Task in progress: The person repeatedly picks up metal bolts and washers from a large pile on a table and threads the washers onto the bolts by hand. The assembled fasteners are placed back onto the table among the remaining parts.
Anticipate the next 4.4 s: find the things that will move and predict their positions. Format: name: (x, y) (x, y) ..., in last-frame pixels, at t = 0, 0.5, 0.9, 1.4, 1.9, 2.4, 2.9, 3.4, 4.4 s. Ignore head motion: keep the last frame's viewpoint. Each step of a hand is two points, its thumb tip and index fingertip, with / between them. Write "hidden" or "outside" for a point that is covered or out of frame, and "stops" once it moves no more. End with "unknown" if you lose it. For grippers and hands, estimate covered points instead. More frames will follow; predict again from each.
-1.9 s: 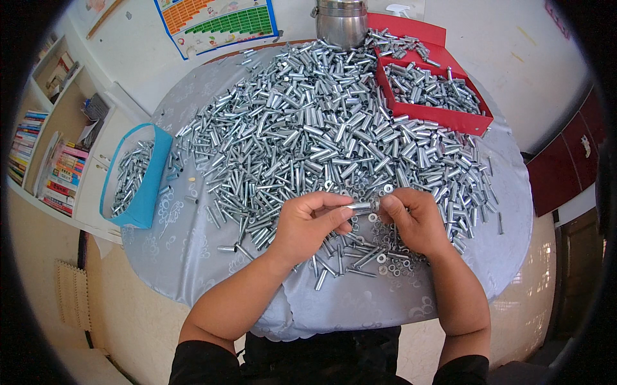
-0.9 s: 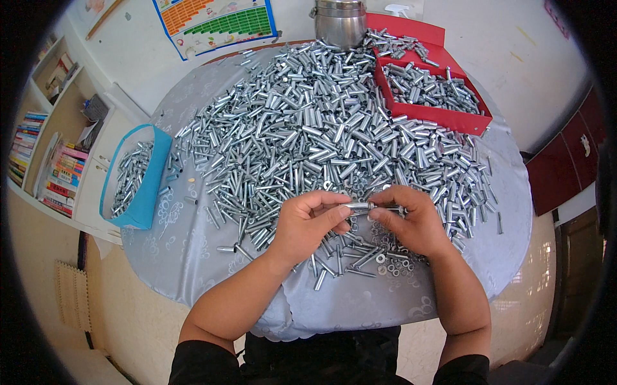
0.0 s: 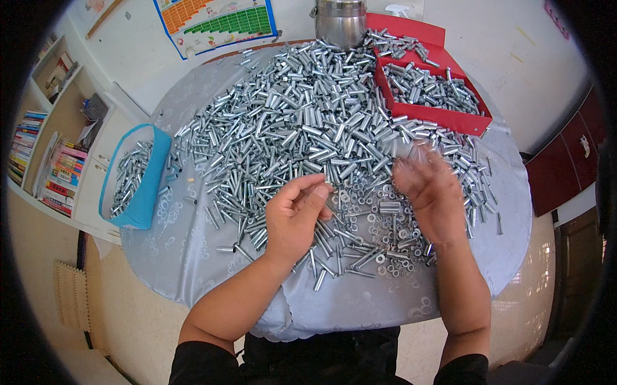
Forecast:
silver threaded bolt: hidden hidden (352, 215) (346, 210) (354, 196) (354, 196) (353, 195) (352, 198) (352, 206)
silver metal sleeve: (389, 204) (389, 204) (389, 204) (388, 194) (387, 185) (382, 185) (376, 189) (371, 193) (350, 206)
left hand: (323, 190)/(325, 178) (320, 192)/(322, 185) (342, 223)/(344, 212) (339, 217)/(341, 208) (336, 207)/(338, 198) (337, 208)/(339, 198) (336, 204)/(339, 195) (338, 207)/(341, 197) (345, 215)/(350, 202)
right hand: (422, 169)/(407, 161) (434, 163)/(418, 162) (420, 170)/(411, 171) (392, 211)/(388, 200) (393, 191)/(391, 177) (392, 185)/(390, 177) (388, 193)/(384, 185) (386, 197)/(382, 187) (379, 215)/(378, 212)

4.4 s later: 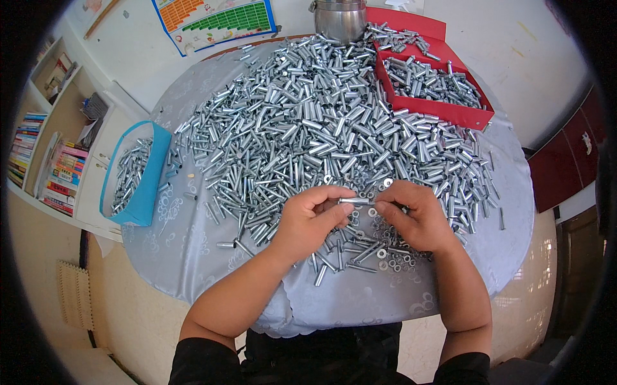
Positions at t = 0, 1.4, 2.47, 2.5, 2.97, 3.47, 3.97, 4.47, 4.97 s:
small silver washer: hidden hidden (373, 199) (373, 199) (370, 195) (371, 196) (369, 195) (371, 199) (365, 189)
left hand: (348, 209)/(353, 195) (338, 197)/(344, 186) (346, 205)/(351, 193) (347, 206)/(352, 194) (343, 203)/(349, 191) (344, 203)/(351, 192) (343, 202)/(348, 191) (346, 206)/(352, 194) (339, 196)/(345, 186)
right hand: (383, 210)/(381, 206) (380, 206)/(377, 199) (379, 197)/(377, 193) (379, 196)/(377, 192) (388, 218)/(385, 212) (389, 217)/(385, 212) (383, 200)/(382, 196) (377, 204)/(376, 196) (379, 207)/(383, 198)

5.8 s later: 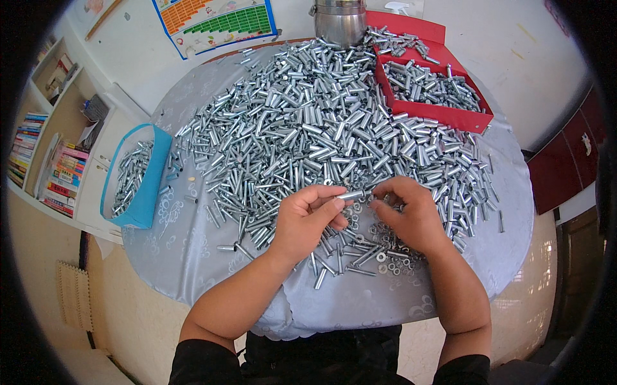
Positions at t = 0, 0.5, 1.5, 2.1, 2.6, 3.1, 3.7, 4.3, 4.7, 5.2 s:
silver threaded bolt: hidden hidden hidden hidden hidden hidden hidden (338, 230) (350, 207) (355, 200)
left hand: (339, 201)/(345, 191) (342, 206)/(348, 194) (343, 208)/(350, 195) (344, 207)/(349, 196) (344, 210)/(350, 197) (328, 196)/(329, 177) (333, 204)/(336, 197) (335, 237)/(337, 227) (343, 215)/(340, 209) (346, 210)/(343, 203)
right hand: (378, 208)/(380, 196) (377, 205)/(374, 192) (380, 212)/(382, 201) (380, 203)/(383, 202) (373, 213)/(375, 201) (392, 205)/(385, 204) (429, 164)/(411, 170) (420, 167)/(413, 171) (406, 182)/(407, 166) (401, 193)/(399, 183)

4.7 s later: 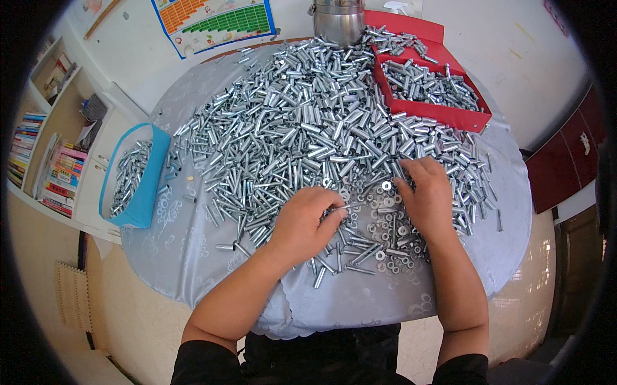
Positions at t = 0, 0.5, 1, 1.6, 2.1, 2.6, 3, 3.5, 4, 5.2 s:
silver metal sleeve: hidden (390, 183) (379, 185) (365, 199) (354, 205) (345, 194) (346, 196) stops
left hand: (341, 214)/(338, 208) (345, 209)/(341, 201) (345, 210)/(342, 204) (344, 210)/(344, 202) (347, 215)/(350, 198) (340, 203)/(342, 191) (340, 205)/(343, 194) stops
right hand: (404, 181)/(405, 165) (399, 191)/(397, 182) (388, 191)/(382, 179) (377, 202)/(375, 191) (371, 209)/(372, 203) (385, 201)/(384, 192) (387, 209)/(388, 199) (386, 216)/(386, 204) (386, 224)/(385, 212) (385, 212)/(386, 200)

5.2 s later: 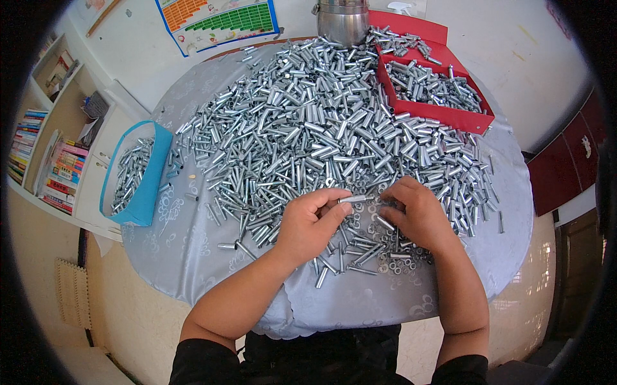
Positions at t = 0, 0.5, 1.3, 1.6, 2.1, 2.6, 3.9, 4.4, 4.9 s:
small silver washer: hidden hidden hidden hidden (382, 192) (373, 200) (366, 193) stops
right hand: (387, 212)/(389, 200) (384, 214)/(382, 203) (384, 215)/(386, 207) (386, 211)/(382, 202) (388, 199)/(387, 188) (381, 205)/(379, 194) (379, 216)/(375, 209) (379, 215)/(373, 210) (381, 204)/(379, 197)

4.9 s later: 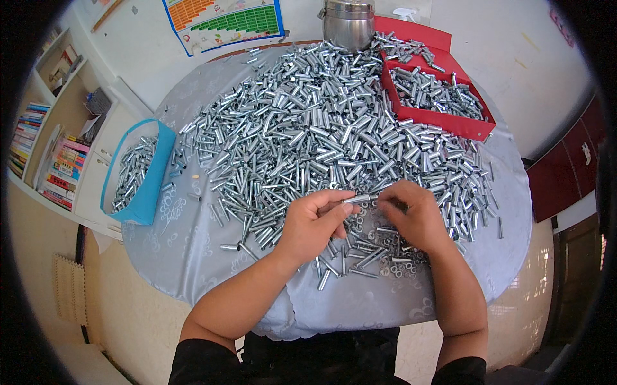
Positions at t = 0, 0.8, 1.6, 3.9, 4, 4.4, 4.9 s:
small silver washer: (370, 196) (374, 202) (369, 195) (375, 205) (375, 205) (375, 208) hidden

